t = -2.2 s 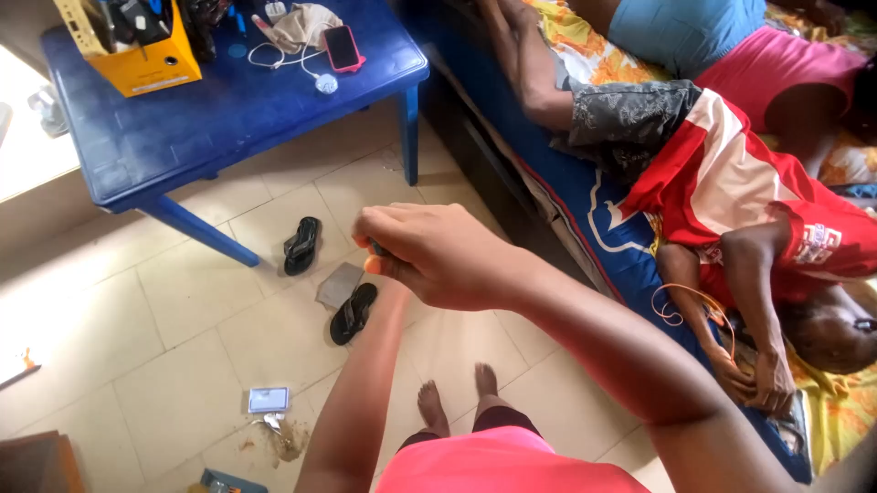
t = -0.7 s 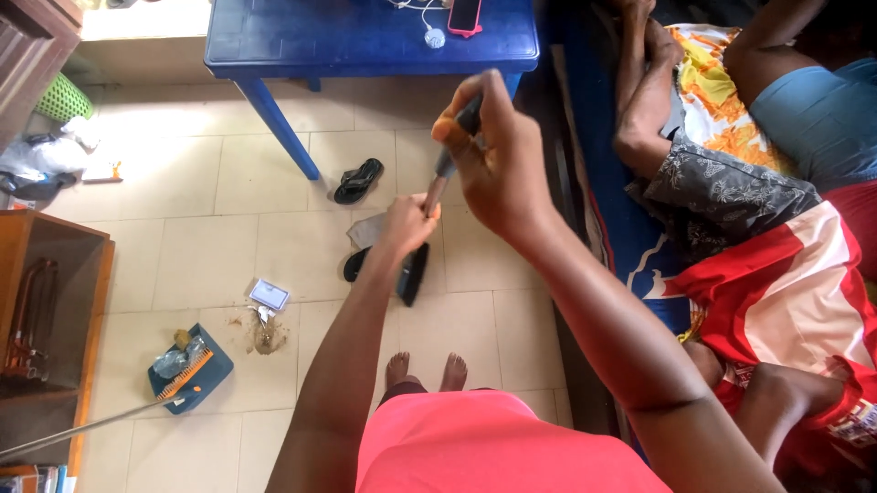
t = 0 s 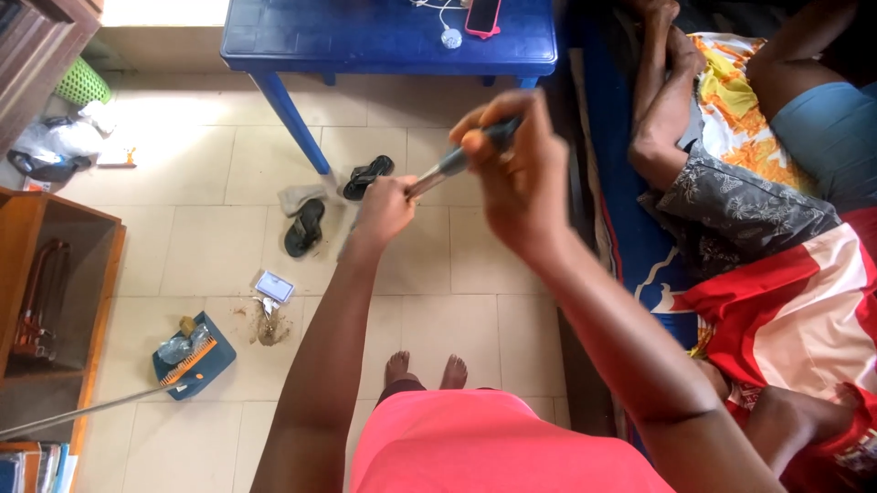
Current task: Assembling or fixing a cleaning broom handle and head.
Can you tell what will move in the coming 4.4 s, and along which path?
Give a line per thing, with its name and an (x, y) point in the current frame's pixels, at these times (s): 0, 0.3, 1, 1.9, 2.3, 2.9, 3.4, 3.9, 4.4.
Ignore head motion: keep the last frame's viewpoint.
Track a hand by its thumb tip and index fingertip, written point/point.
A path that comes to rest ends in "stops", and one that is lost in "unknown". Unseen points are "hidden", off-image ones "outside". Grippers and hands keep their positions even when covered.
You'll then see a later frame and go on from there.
broom with metal pole and teal grip: (419, 186) (448, 196) (390, 203) (469, 193) (442, 176) (479, 179) (441, 151) (437, 141) (407, 178)
left hand: (411, 195)/(412, 194) (450, 222)/(449, 224) (384, 216)/(386, 216) (473, 217)/(475, 219) (434, 192)/(436, 187) (492, 189)/(488, 188) (438, 182)/(442, 185) (436, 176)/(434, 173) (411, 199)/(411, 204)
right hand: (463, 136)/(487, 120) (447, 82)/(484, 69) (404, 165)/(426, 152) (465, 113)/(494, 97) (486, 106)/(508, 105) (453, 92)/(459, 47) (445, 80)/(458, 50) (474, 40)/outside (390, 103)/(402, 52)

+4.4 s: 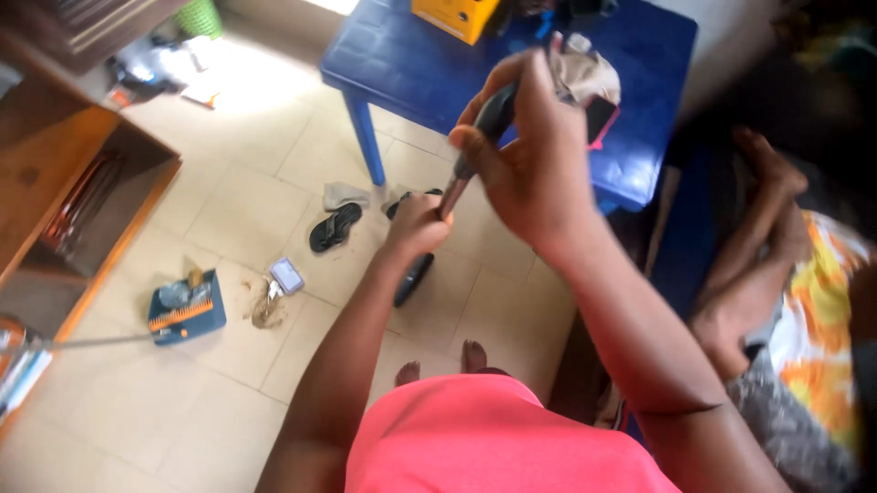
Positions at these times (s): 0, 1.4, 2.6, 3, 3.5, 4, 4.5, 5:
broom with metal pole and teal grip: (449, 199) (276, 320) (302, 412) (270, 456) (299, 421) (266, 383) (339, 375) (327, 373)
left hand: (448, 214)/(446, 218) (330, 282)/(317, 267) (334, 373)/(332, 374) (282, 370)/(300, 354) (329, 390)/(330, 382) (326, 332)/(305, 327) (356, 352)/(347, 344) (341, 354)/(341, 344)
right hand: (458, 134)/(487, 94) (270, 400)/(249, 366) outside/(215, 463) outside (196, 490)/(169, 449) (279, 464)/(239, 436) (295, 471)/(260, 413) (277, 422)/(247, 373)

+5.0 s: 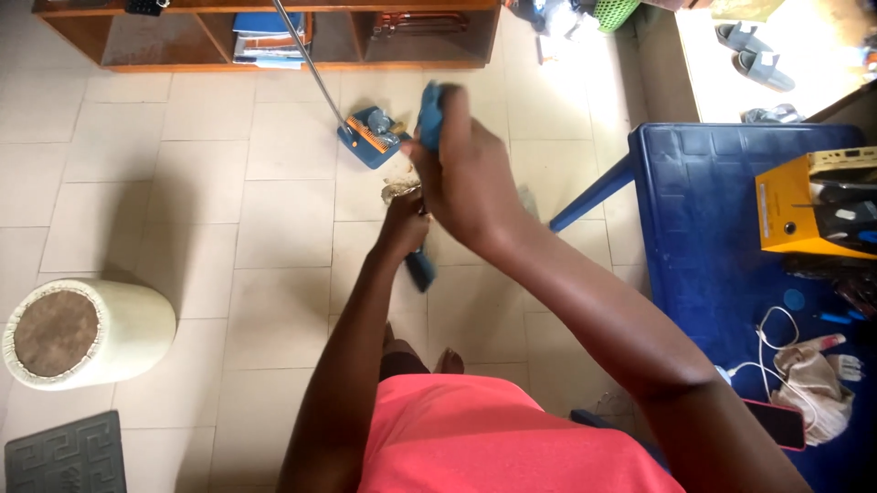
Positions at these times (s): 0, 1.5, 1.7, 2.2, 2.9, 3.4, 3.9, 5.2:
broom with metal pole and teal grip: (426, 192) (335, 89) (357, 86) (344, 65) (343, 92) (318, 91) (341, 72) (329, 83)
left hand: (428, 211)/(434, 210) (360, 130)/(354, 124) (374, 126)/(376, 124) (384, 97)/(394, 96) (367, 137)/(367, 144) (383, 109)/(394, 114) (361, 122)/(359, 129) (336, 125)/(345, 125)
right hand: (411, 143)/(441, 103) (299, 1)/outside (296, 20)/(322, 5) (259, 16)/outside (301, 11)/outside (271, 52)/(265, 12) outside outside

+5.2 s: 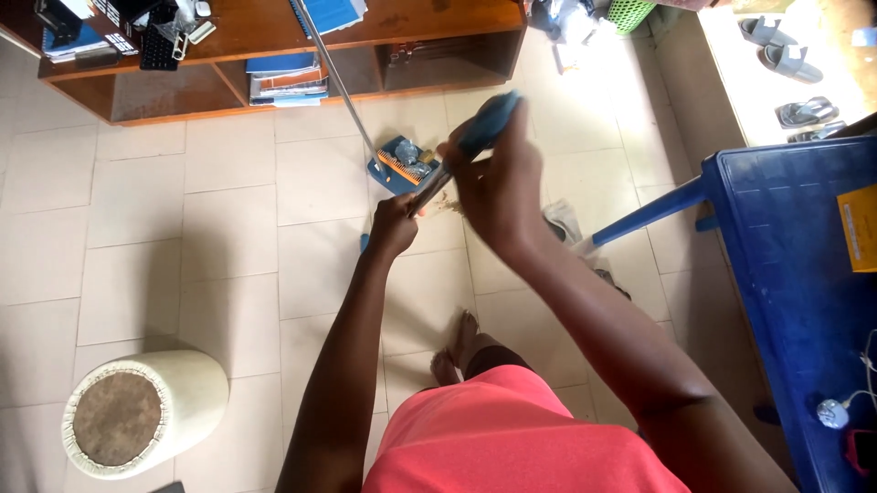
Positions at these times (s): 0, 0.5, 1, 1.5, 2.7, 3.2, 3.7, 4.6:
broom with metal pole and teal grip: (428, 192) (429, 131) (487, 120) (481, 130) (514, 165) (520, 197) (549, 193) (606, 221)
left hand: (409, 212)/(419, 210) (473, 165)/(458, 139) (492, 140)/(485, 141) (475, 175)/(472, 171) (501, 214)/(506, 205) (520, 204)/(523, 200) (531, 223)/(541, 219) (574, 238)/(574, 227)
right hand: (454, 135)/(480, 114) (429, 137)/(442, 100) (489, 75)/(514, 29) (493, 57)/(516, 4) (545, 91)/(568, 46) (515, 171)/(524, 146) (618, 124)/(683, 112) (654, 219)/(692, 204)

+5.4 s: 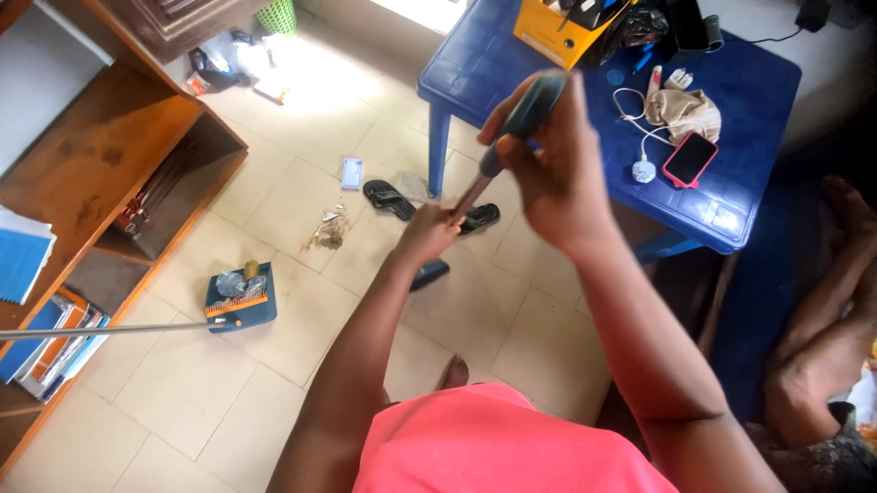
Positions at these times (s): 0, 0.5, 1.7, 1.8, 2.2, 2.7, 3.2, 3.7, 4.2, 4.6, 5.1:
broom with metal pole and teal grip: (466, 201) (453, 191) (433, 193) (430, 193) (366, 243) (290, 273) (268, 269) (237, 315) (272, 273) (311, 220) (315, 222)
left hand: (463, 225)/(463, 223) (435, 187)/(440, 188) (421, 189)/(423, 196) (423, 196)/(421, 201) (370, 264)/(380, 268) (329, 259)/(330, 250) (309, 252)/(317, 247) (295, 312)/(303, 314) (319, 272)/(318, 276) (343, 236)/(342, 234) (344, 231)/(338, 223)
right hand: (498, 137)/(520, 96) (484, 197)/(499, 177) (456, 197)/(471, 165) (451, 186)/(475, 146) (360, 162)/(376, 119) (226, 310)/(219, 282) (190, 306)/(182, 268) (104, 302)/(98, 266) (161, 312)/(132, 282) (221, 248)/(200, 201) (262, 233)/(233, 190)

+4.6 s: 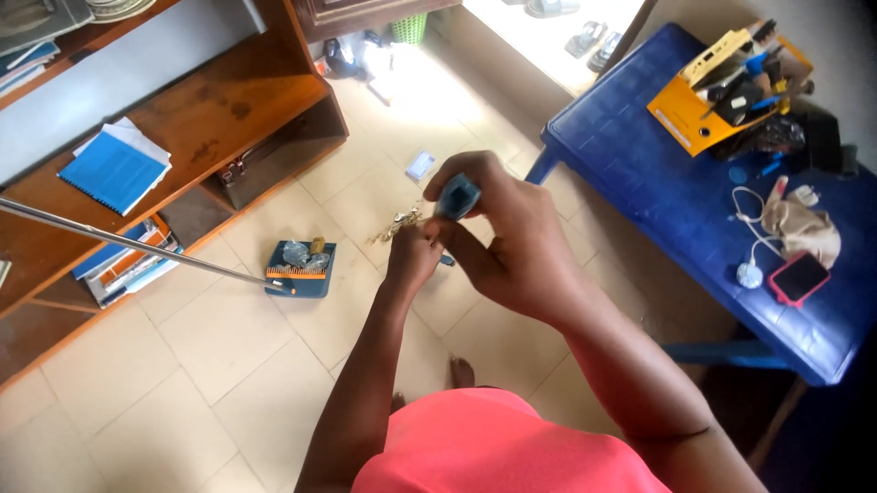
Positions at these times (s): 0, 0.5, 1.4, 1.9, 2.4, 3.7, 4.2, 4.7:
broom with metal pole and teal grip: (445, 219) (453, 223) (277, 333) (148, 417) (124, 406) (144, 280) (192, 291) (259, 314)
long-handled teal dustpan with orange comb: (300, 268) (300, 268) (300, 268) (300, 268) (300, 268) (295, 273) (320, 281) (386, 295)
left hand: (437, 239)/(436, 237) (446, 235)/(441, 226) (320, 329)/(317, 331) (219, 383)/(216, 382) (195, 380)/(191, 381) (165, 287)/(155, 279) (206, 296)/(199, 288) (270, 325)/(265, 322)
right hand: (430, 229)/(444, 185) (473, 228)/(478, 185) (226, 381)/(187, 348) (41, 471)/outside (46, 440)/(12, 427) (109, 209)/(99, 199) (166, 197)/(165, 183) (297, 225)/(298, 218)

